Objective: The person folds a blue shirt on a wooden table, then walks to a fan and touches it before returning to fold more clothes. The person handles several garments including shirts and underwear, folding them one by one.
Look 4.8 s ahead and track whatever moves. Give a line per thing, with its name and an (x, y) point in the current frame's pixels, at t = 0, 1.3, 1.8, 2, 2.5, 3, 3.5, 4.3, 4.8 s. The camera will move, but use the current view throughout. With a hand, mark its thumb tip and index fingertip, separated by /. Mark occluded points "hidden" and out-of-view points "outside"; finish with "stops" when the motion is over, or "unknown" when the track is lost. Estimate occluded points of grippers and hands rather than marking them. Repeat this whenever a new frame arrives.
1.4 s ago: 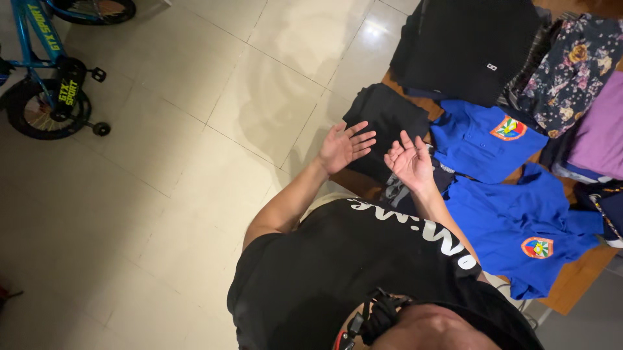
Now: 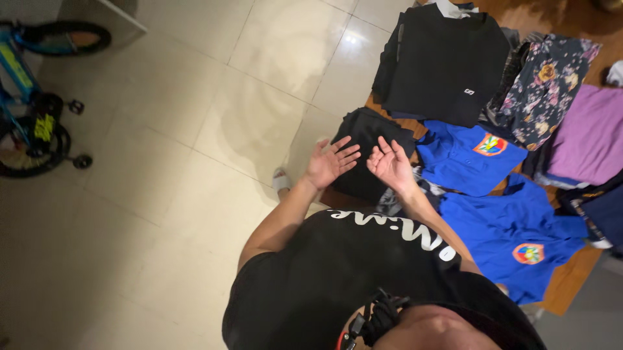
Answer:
left hand: (326, 139)/(350, 137) (211, 116)/(237, 116) (207, 94)/(233, 94) (218, 65)/(243, 67) outside outside outside outside outside
right hand: (395, 142)/(382, 140) (365, 123)/(349, 119) (364, 114)/(348, 111) (351, 94)/(335, 93) (344, 3)/(329, 1) outside outside outside outside

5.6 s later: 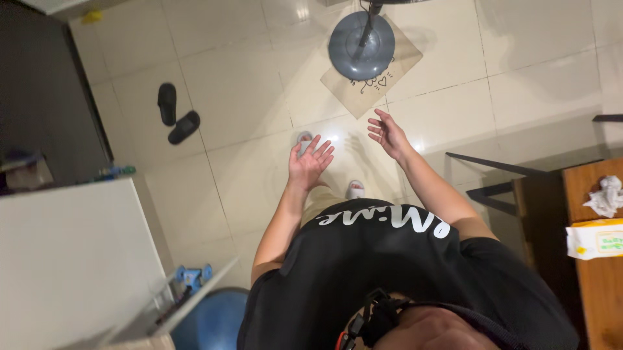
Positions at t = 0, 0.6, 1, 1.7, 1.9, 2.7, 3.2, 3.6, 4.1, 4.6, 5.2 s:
left hand: (300, 142)/(321, 135) (282, 45)/(304, 49) (294, 38)/(313, 40) (294, 35)/(311, 37) (293, 36)/(311, 38) (287, 37)/(305, 39) (297, 29)/(319, 39) (340, 53)/(359, 70) (435, 155)/(442, 174) (487, 252)/(481, 271) (569, 326)/(548, 340)
right hand: (384, 116)/(375, 110) (361, 50)/(374, 38) (367, 22)/(375, 14) (370, 19)/(382, 11) (370, 17)/(384, 9) (359, 31)/(377, 23) (356, 86)/(364, 86) (381, 105)/(379, 100) (453, 222)/(448, 201) (468, 328)/(472, 307) outside

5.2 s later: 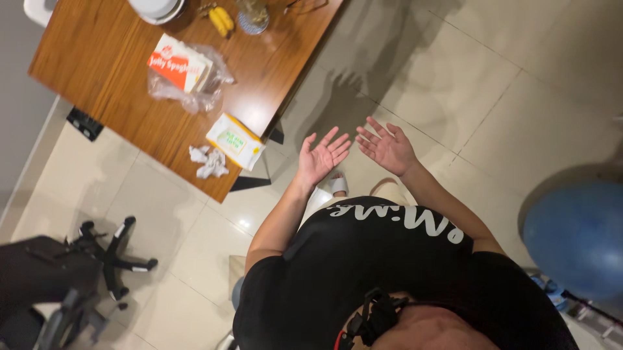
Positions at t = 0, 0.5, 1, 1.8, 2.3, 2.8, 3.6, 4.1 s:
left hand: (315, 134)/(338, 127) (385, 60)/(410, 60) outside outside outside outside outside outside
right hand: (389, 126)/(369, 120) (464, 64)/(443, 58) outside outside outside outside outside outside

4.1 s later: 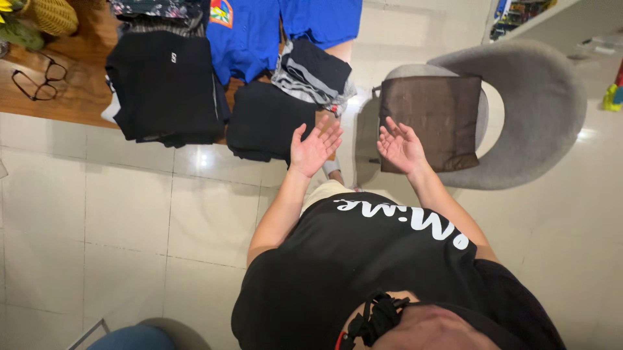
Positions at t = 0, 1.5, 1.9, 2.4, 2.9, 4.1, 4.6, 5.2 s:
blue polo shirt with colorful crest: (321, 19) (321, 19) (321, 19) (321, 19) outside outside (322, 4) (317, 11)
left hand: (304, 123)/(327, 115) (297, 87)/(308, 75) (293, 81)/(305, 71) (295, 83)/(307, 74) (293, 91)/(307, 80) (311, 51)/(314, 52) (297, 14)/(285, 15) (293, 11)/(279, 26)
right hand: (401, 123)/(389, 118) outside outside outside outside outside outside outside

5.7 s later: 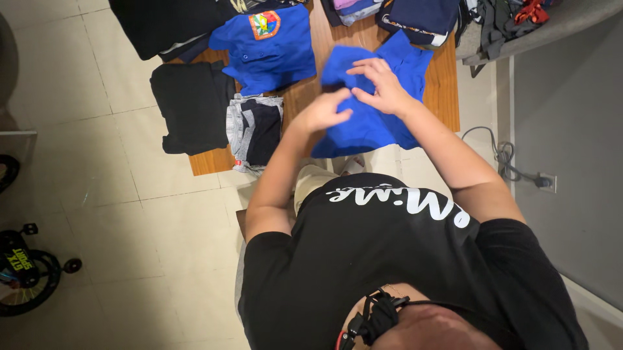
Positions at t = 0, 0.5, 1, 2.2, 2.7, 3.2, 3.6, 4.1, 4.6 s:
blue polo shirt with colorful crest: (372, 99) (357, 139) (377, 126) (376, 83) (375, 85) (374, 89) (378, 86) (378, 65) (377, 69)
left hand: (349, 114)/(349, 99) (346, 132)/(351, 121) (315, 123)/(308, 110) (308, 137)/(308, 124) (307, 123)/(298, 109) (314, 141)/(312, 130) (304, 135)/(304, 128) (308, 85)/(298, 76) (303, 88)/(294, 80)
right hand: (357, 93)/(353, 74) (382, 141)/(378, 127) (441, 133)/(441, 122) (420, 151)/(417, 138) (422, 153)/(419, 141) (425, 154)/(424, 143) (430, 156)/(430, 142) (435, 77)/(427, 82) (434, 81)/(431, 84)

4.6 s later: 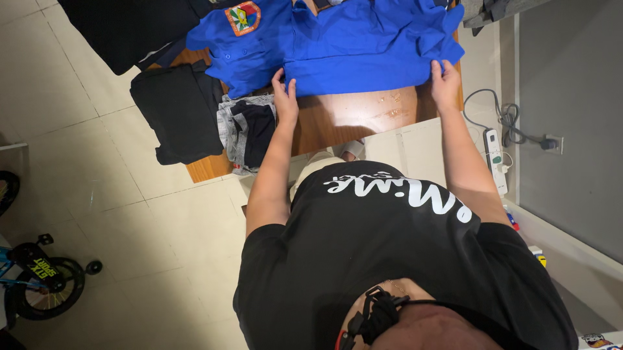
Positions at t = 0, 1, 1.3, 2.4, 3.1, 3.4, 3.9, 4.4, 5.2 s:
blue polo shirt with colorful crest: (370, 49) (377, 81) (376, 81) (374, 86) (381, 82) (378, 89) stops
left hand: (293, 79)/(282, 70) (323, 126)/(328, 111) (327, 132)/(324, 110) (312, 57)/(314, 52) (309, 65)/(308, 58) (308, 106)/(315, 100) (334, 105)/(329, 100) (404, 97)/(402, 82) (316, 87)/(306, 75)
right hand: (433, 58)/(430, 61) (406, 112)/(406, 104) (415, 105)/(417, 96) (390, 49)/(385, 20) (444, 50)/(454, 39) (420, 116)/(425, 107) (422, 92)/(435, 69) (426, 92)/(432, 87) (437, 58)/(440, 65)

